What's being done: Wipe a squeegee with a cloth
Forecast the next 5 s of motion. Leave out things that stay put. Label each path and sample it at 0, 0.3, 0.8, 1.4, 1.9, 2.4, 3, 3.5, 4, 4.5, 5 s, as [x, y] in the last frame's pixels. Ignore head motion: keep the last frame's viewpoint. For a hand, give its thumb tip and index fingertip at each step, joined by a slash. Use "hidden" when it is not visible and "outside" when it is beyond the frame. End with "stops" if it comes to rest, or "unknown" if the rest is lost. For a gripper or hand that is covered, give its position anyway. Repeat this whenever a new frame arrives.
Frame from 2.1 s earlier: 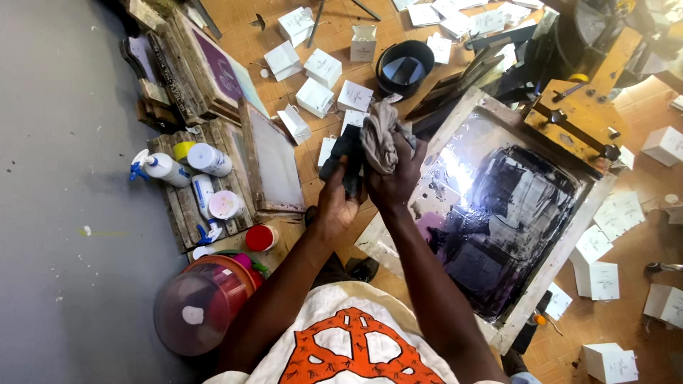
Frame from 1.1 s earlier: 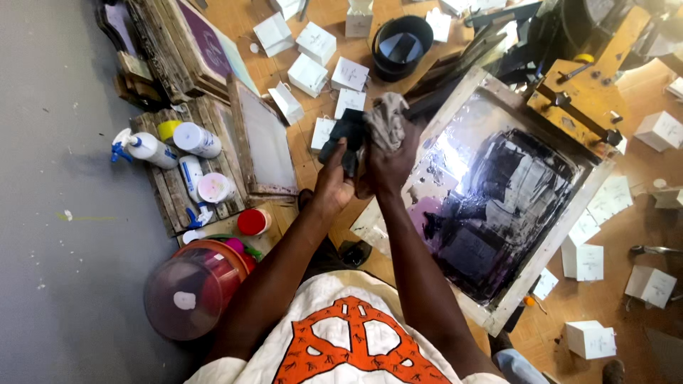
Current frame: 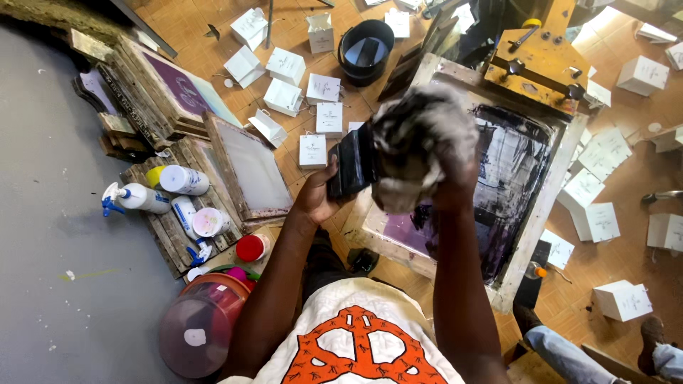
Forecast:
black squeegee: [353, 161] [331, 161] [329, 170] [320, 159] [317, 150] [325, 174] [335, 174] [339, 181] [325, 175] [335, 185] [295, 186]
ink-stained beige cloth: [420, 147] [363, 177] [358, 130] [357, 144] [387, 181] [433, 162] [384, 145] [376, 193] [483, 196] [381, 173] [388, 134]
left hand: [337, 151]/[354, 158] [329, 143]/[346, 147] [329, 145]/[339, 146] [316, 134]/[314, 140] [290, 126]/[303, 131] [309, 143]/[326, 156] [331, 150]/[327, 157] [340, 149]/[348, 162] [308, 155]/[323, 164] [335, 160]/[330, 168] [300, 175]/[271, 186]
right hand: [437, 117]/[434, 91] [345, 206]/[361, 183] [341, 144]/[360, 126] [344, 156]/[362, 148] [376, 208]/[383, 176] [435, 158]/[432, 141] [360, 168]/[407, 138] [364, 216]/[392, 193] [448, 217]/[472, 194] [367, 193]/[401, 171] [398, 124]/[425, 117]

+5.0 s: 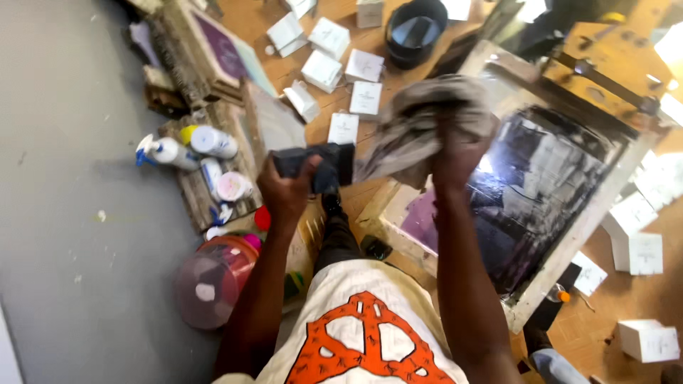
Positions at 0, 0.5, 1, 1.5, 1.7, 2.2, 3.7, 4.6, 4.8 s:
black squeegee: [318, 166] [272, 185] [298, 192] [319, 202] [324, 199] [318, 192] [318, 180] [285, 168] [290, 176]
ink-stained beige cloth: [425, 126] [405, 140] [385, 155] [310, 167] [315, 167] [315, 187] [348, 204] [405, 212] [407, 209]
left hand: [324, 156]/[294, 162] [299, 181]/[309, 180] [315, 192]/[318, 204] [320, 193]/[338, 207] [314, 187]/[342, 195] [316, 175]/[327, 185] [311, 172]/[321, 192] [286, 165]/[302, 181] [291, 172]/[306, 190]
right hand: [438, 116]/[469, 113] [444, 110]/[417, 99] [424, 128]/[396, 105] [322, 198]/[303, 155] [334, 197]/[312, 166] [331, 220]/[309, 193] [351, 218]/[319, 179] [427, 185]/[425, 192] [419, 185]/[418, 186]

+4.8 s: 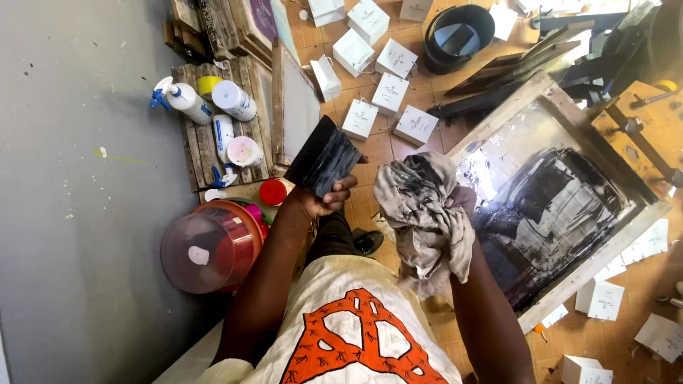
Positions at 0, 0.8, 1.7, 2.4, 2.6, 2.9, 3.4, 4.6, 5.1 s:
black squeegee: [323, 157] [337, 168] [307, 151] [362, 175] [360, 180] [361, 179] [353, 165] [363, 178] [367, 185]
ink-stained beige cloth: [424, 215] [411, 191] [396, 186] [392, 168] [385, 177] [380, 180] [370, 188] [377, 190] [388, 201]
left hand: [326, 153]/[337, 175] [340, 170]/[351, 189] [326, 155]/[361, 147] [344, 176]/[366, 196] [356, 185]/[365, 199] [358, 176]/[364, 194] [351, 156]/[356, 171] [361, 174]/[361, 197] [363, 187]/[370, 203]
right hand: [441, 195]/[440, 196] [412, 183]/[425, 144] [419, 171]/[424, 152] [386, 180]/[380, 167] [384, 180]/[377, 172] [381, 183]/[371, 179] [376, 207]/[359, 194] [363, 208]/[370, 174] [397, 196]/[386, 181]

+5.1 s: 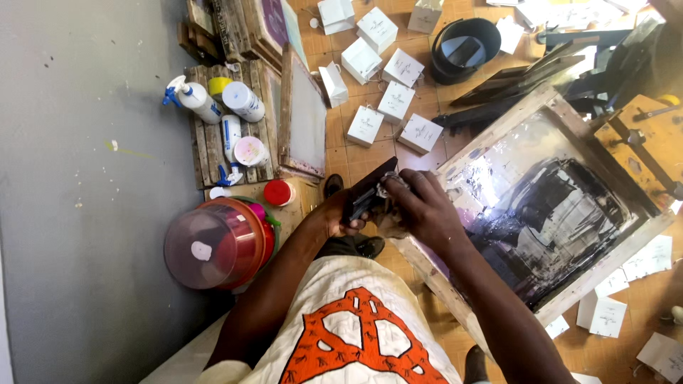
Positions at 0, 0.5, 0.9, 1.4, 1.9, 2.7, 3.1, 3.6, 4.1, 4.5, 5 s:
black squeegee: [368, 189] [354, 182] [361, 179] [325, 152] [335, 190] [348, 178] [339, 173] [277, 160] [262, 170] [249, 170] [227, 165]
ink-stained beige cloth: [388, 203] [403, 186] [383, 192] [396, 177] [391, 156] [410, 155] [368, 171] [375, 168] [376, 145] [360, 140] [320, 104]
left hand: [364, 190]/[371, 207] [357, 163]/[367, 178] [359, 161]/[362, 185] [339, 157]/[351, 163] [353, 181]/[362, 188] [321, 146]/[317, 131] [334, 144]/[324, 138] [260, 163]/[269, 166] [257, 177]/[269, 179] [246, 183]/[257, 182] [222, 180]/[229, 182]
right hand: [397, 199]/[387, 184] [425, 194]/[432, 160] [378, 195]/[383, 168] [427, 162]/[434, 140] [331, 205]/[335, 175] [425, 145]/[427, 134] [360, 184]/[359, 150] [385, 159]/[395, 137] [395, 139]/[405, 124] [372, 133]/[382, 121] [317, 90]/[331, 93]

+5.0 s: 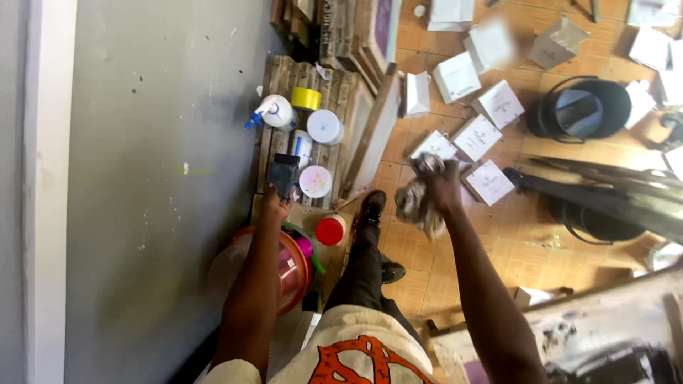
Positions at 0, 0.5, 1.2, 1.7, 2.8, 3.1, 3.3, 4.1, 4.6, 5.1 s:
black squeegee: [283, 175] [274, 179] [291, 197] stops
ink-stained beige cloth: [422, 198] [337, 79] [407, 153] stops
small black ink-soaked wad: hidden hidden hidden [529, 360] outside outside outside outside stops
left hand: [272, 183]/[279, 185] [283, 194]/[270, 186] [392, 248]/[390, 247] [451, 314]/[443, 312] [456, 326]/[447, 323] [456, 327]/[446, 322] [457, 330]/[447, 326] [450, 324]/[440, 320] [456, 327]/[445, 324] [457, 326]/[445, 321]
right hand: [420, 167]/[432, 169] [369, 90]/[375, 81] [509, 313]/[509, 308] [502, 348]/[520, 345] outside outside outside outside stops

